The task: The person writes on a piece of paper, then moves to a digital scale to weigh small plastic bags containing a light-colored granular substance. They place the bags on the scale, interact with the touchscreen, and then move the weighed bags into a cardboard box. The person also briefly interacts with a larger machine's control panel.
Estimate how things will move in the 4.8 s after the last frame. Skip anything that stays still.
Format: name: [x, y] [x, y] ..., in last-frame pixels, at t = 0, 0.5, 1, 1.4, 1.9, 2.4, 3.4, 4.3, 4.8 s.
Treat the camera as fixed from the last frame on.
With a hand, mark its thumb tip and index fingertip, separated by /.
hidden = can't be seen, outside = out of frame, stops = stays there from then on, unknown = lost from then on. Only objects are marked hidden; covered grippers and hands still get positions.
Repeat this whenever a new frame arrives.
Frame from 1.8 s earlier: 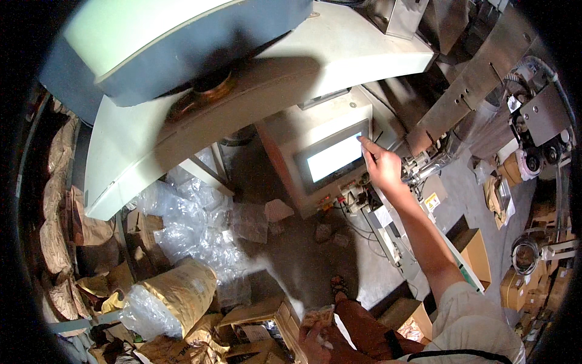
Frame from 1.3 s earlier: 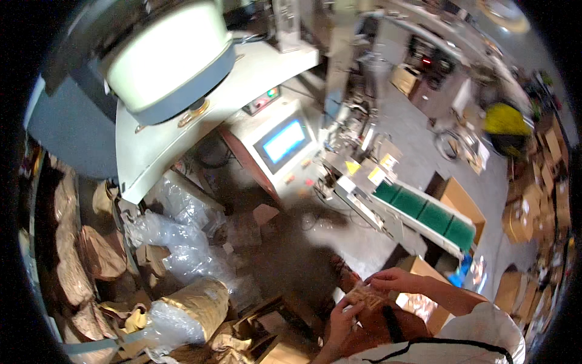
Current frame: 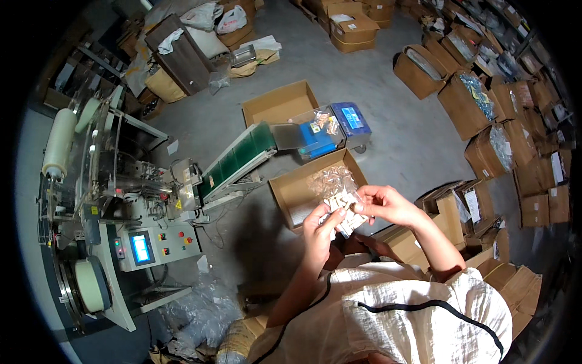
small clear bag of wooden dowels: [346, 210] [380, 192] [398, 151] [382, 132] [370, 154] [365, 122] [385, 83] [372, 72] [370, 68]
small whitish plastic scrap: hidden hidden hidden hidden hidden hidden hidden [446, 106] [425, 118]
left hand: [341, 211]/[344, 206] [378, 192]/[382, 190] [395, 158]/[393, 160] [390, 166]/[395, 180] [357, 176]/[363, 177] [371, 123]/[363, 117] [508, 77]/[500, 84] [442, 112]/[441, 110] [422, 123]/[419, 124]
right hand: [358, 206]/[357, 209] [382, 200]/[388, 202] [401, 155]/[395, 148] [382, 133]/[379, 133] [366, 154]/[360, 153] [362, 122]/[359, 122] [381, 81]/[375, 84] [371, 75]/[367, 77] [366, 70]/[363, 71]

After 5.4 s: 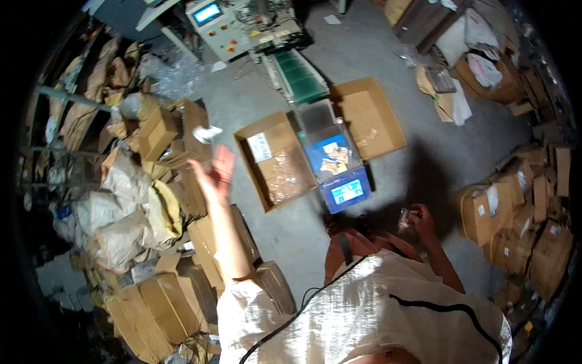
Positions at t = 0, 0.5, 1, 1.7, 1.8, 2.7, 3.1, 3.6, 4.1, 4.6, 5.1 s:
small clear bag of wooden dowels: [405, 219] [402, 206] [414, 191] [391, 214] [398, 210] [371, 214] [362, 211] [358, 222] [363, 221] [363, 224] [367, 225]
right hand: [412, 217]/[413, 209] [404, 201]/[405, 190] [414, 183]/[415, 170] [398, 204]/[396, 194] [399, 204]/[397, 194] [388, 216]/[382, 210] [378, 215]/[376, 210] [371, 230]/[369, 228] [376, 228]/[374, 226] [377, 232]/[374, 229] [382, 228]/[377, 225]

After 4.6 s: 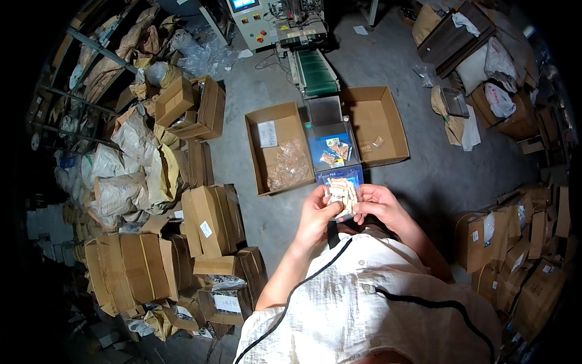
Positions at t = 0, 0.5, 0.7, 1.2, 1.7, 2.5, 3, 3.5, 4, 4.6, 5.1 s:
small clear bag of wooden dowels: [342, 197] [345, 198] [350, 201] [357, 177] [355, 185] [352, 180] [352, 183] [350, 187] [353, 184] [350, 177] [352, 174]
left hand: [341, 203]/[340, 189] [344, 206]/[345, 191] [346, 207]/[348, 192] [345, 189]/[341, 178] [347, 185]/[346, 178] [341, 188]/[341, 180] [343, 190]/[343, 187] [339, 193]/[343, 188] [340, 187]/[341, 183] [337, 181]/[341, 174] [341, 183]/[343, 176]
right hand: [355, 207]/[352, 205] [360, 202]/[355, 199] [363, 199]/[357, 192] [366, 182]/[364, 169] [369, 179]/[367, 173] [365, 180]/[368, 172] [366, 183]/[367, 174] [365, 183]/[363, 175] [365, 181]/[365, 175] [369, 184]/[363, 172] [366, 181]/[362, 177]

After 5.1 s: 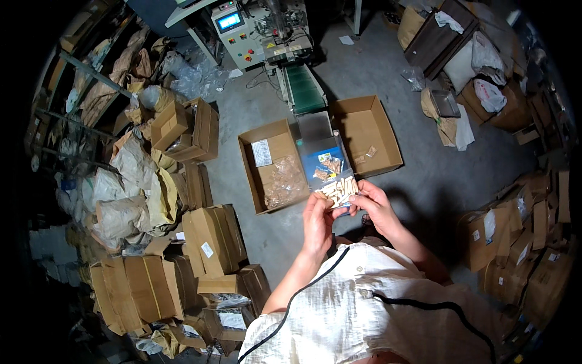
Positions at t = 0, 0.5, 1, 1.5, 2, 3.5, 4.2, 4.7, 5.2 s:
small clear bag of wooden dowels: [338, 192] [342, 197] [343, 198] [345, 199] [345, 197] [346, 200] [344, 205] stops
left hand: [328, 201]/[330, 195] [330, 204]/[333, 198] [334, 207]/[338, 201] [334, 209]/[338, 205] [336, 205]/[338, 201] [333, 205]/[338, 207] [340, 210]/[337, 202] stops
right hand: [352, 198]/[348, 194] [354, 199]/[349, 196] [355, 199]/[352, 198] [357, 200]/[355, 198] [357, 199]/[356, 198] [356, 201]/[356, 202] [356, 208]/[358, 210] stops

